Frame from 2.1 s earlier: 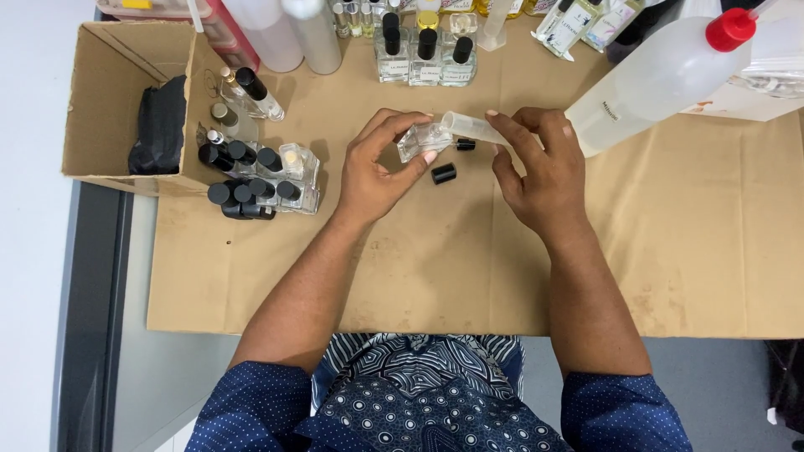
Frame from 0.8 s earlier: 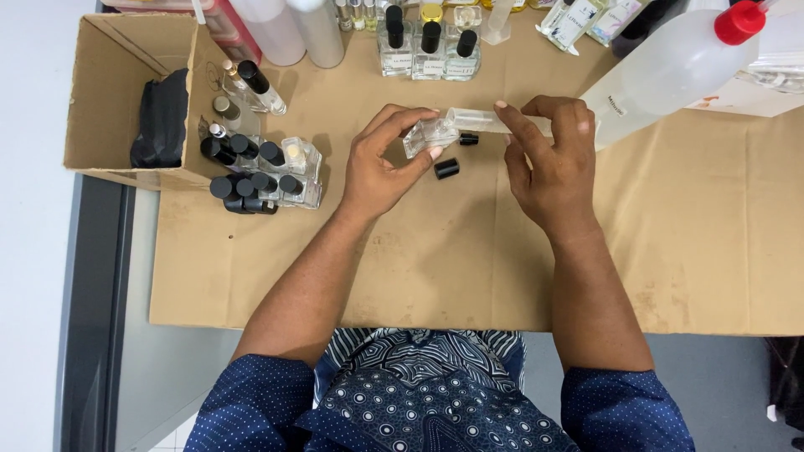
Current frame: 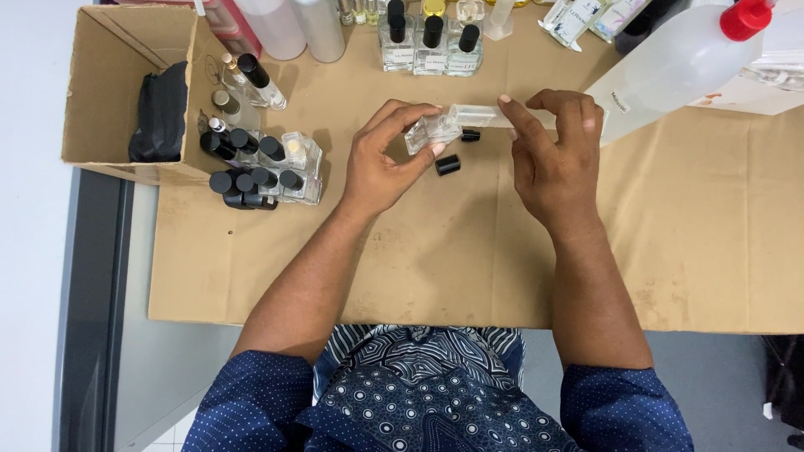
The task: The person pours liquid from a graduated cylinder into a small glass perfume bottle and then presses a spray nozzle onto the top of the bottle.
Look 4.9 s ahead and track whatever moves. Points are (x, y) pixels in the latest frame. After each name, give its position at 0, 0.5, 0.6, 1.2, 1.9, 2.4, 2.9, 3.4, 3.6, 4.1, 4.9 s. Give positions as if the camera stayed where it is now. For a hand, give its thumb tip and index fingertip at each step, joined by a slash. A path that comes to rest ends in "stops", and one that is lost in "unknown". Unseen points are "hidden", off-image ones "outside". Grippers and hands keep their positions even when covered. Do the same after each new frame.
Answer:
right hand: (521, 122)/(502, 103) (523, 119)/(503, 100) (523, 120)/(503, 101) (537, 122)/(508, 98) (540, 117)/(508, 98) (540, 111)/(509, 96) (550, 114)/(510, 95) (549, 114)/(510, 95) (551, 113)/(509, 95) (552, 114)/(510, 94) (559, 117)/(510, 94)

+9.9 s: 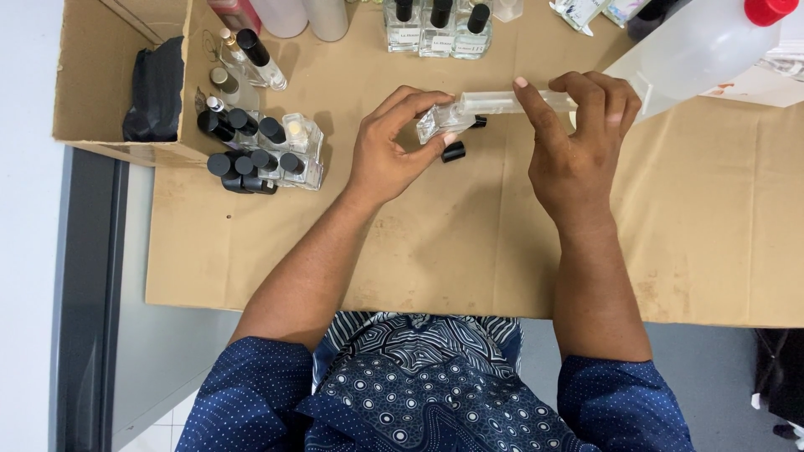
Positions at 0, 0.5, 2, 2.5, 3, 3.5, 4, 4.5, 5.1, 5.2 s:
small square glass perfume bottle: (445, 119) (447, 120) (449, 121) (449, 119) (445, 115) (439, 109) (435, 104) (432, 104) (437, 113) (440, 116)
clear plastic graduated cylinder: (550, 100) (549, 101) (548, 102) (524, 105) (541, 74) stops
left hand: (453, 133)/(451, 98) (452, 134)/(452, 99) (453, 135)/(451, 101) (452, 134)/(449, 102) (448, 129)/(447, 99) (442, 123)/(439, 92) (437, 120)/(433, 87) (434, 120)/(431, 87) (440, 125)/(439, 94) (445, 128)/(445, 97)
right hand: (570, 98)/(522, 79) (569, 98)/(521, 79) (569, 98)/(521, 78) (531, 107)/(518, 80) (532, 82)/(546, 59) (533, 84)/(563, 46) (469, 136)/(474, 117) (485, 120)/(499, 111) (497, 121)/(497, 121) (495, 121)/(487, 120)

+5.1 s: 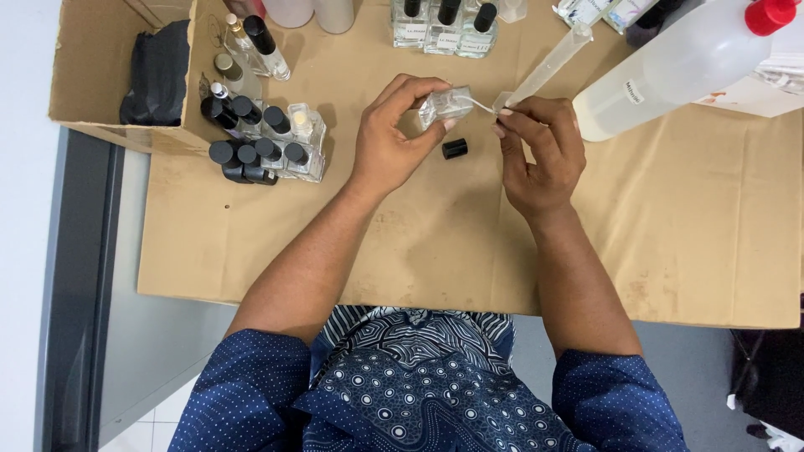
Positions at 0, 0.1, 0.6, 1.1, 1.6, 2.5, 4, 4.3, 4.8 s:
small square glass perfume bottle: (445, 107) (448, 110) (453, 128) (468, 136) (465, 137) (461, 128) (437, 140) (624, 101) (553, 106)
black spray nozzle with dip tube: (501, 116) (497, 113) (484, 112) (489, 126) (487, 126) (484, 103) hidden (658, 124) hidden
left hand: (447, 120)/(448, 88) (452, 123)/(454, 91) (464, 139)/(466, 109) (475, 147)/(479, 117) (478, 148)/(478, 118) (471, 141)/(458, 72) (368, 62)/(432, 56) (333, 55)/(399, 35) (343, 53)/(411, 40)
right hand: (505, 117)/(507, 116) (504, 116)/(497, 114) (491, 114)/(468, 117) (470, 146)/(499, 116) (487, 137)/(479, 102) (478, 115)/(508, 68) (427, 157)/(446, 102) (615, 108)/(652, 84) (548, 113)/(582, 84)

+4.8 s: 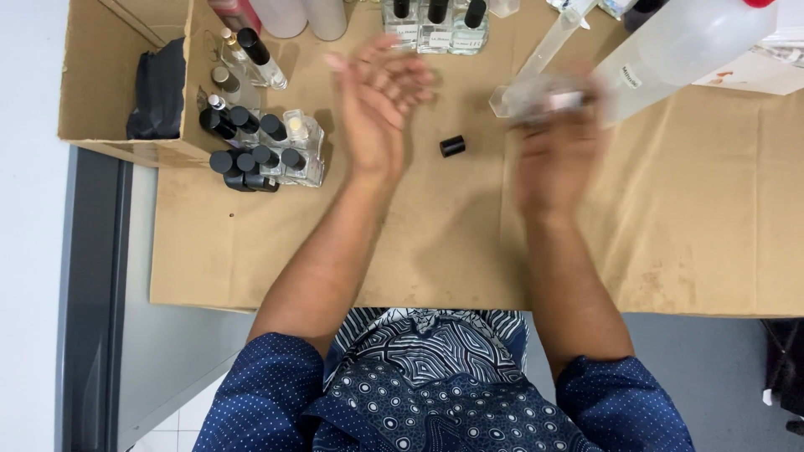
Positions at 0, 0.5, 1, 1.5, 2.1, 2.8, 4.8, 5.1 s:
small square glass perfume bottle: (546, 100) (440, 147) (427, 143) (418, 150) (419, 149) (429, 149) (595, 92) (410, 149)
left hand: (331, 61)/(398, 45) (372, 69)/(434, 64) (365, 71)/(429, 56) (349, 77)/(420, 56) (351, 75)/(409, 45) (357, 77)/(419, 54) (317, 62)/(385, 33) (336, 72)/(397, 58)
right hand: (541, 108)/(575, 76) (442, 147)/(460, 104) (421, 160)/(434, 108) (403, 179)/(428, 107) (398, 180)/(430, 108) (427, 158)/(437, 111) (610, 113)/(615, 92) (399, 173)/(414, 109)

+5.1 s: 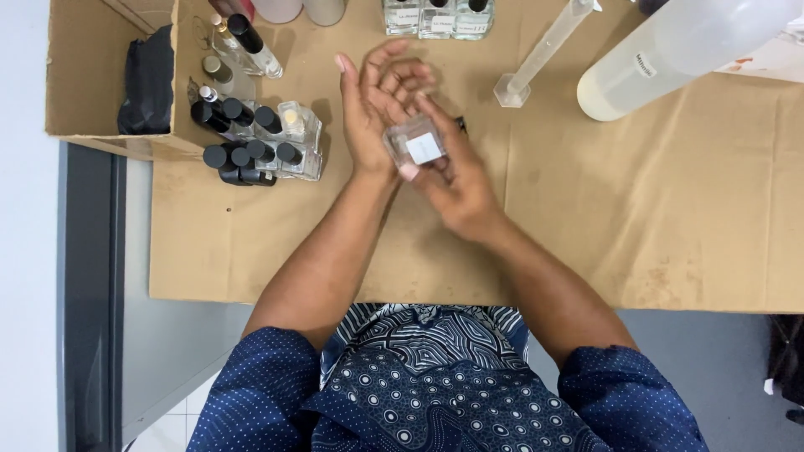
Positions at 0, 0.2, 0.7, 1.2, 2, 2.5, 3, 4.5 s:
small square glass perfume bottle: (417, 143) (457, 121) (439, 71) (437, 70) (511, 119) (504, 140) (499, 144) (493, 131)
black spray nozzle with dip tube: hidden (496, 100) (448, 32) (443, 32) (539, 100) (522, 121) (516, 125) (507, 105)
black cylindrical bottle cap: (460, 124) (459, 131) (458, 141) (467, 128) stops
left hand: (341, 63)/(405, 48) (429, 71)/(461, 70) (435, 70)/(427, 46) (430, 69)/(423, 43) (423, 78)/(439, 72) (331, 59)/(400, 23) (336, 58)/(403, 24) (405, 62)/(388, 27)
right hand: (406, 168)/(422, 101) (453, 132)/(513, 62) (473, 140)/(469, 112) (467, 137)/(473, 104) (505, 118)/(511, 91) (533, 107)/(498, 120) (526, 110)/(496, 126) (474, 135)/(491, 107)

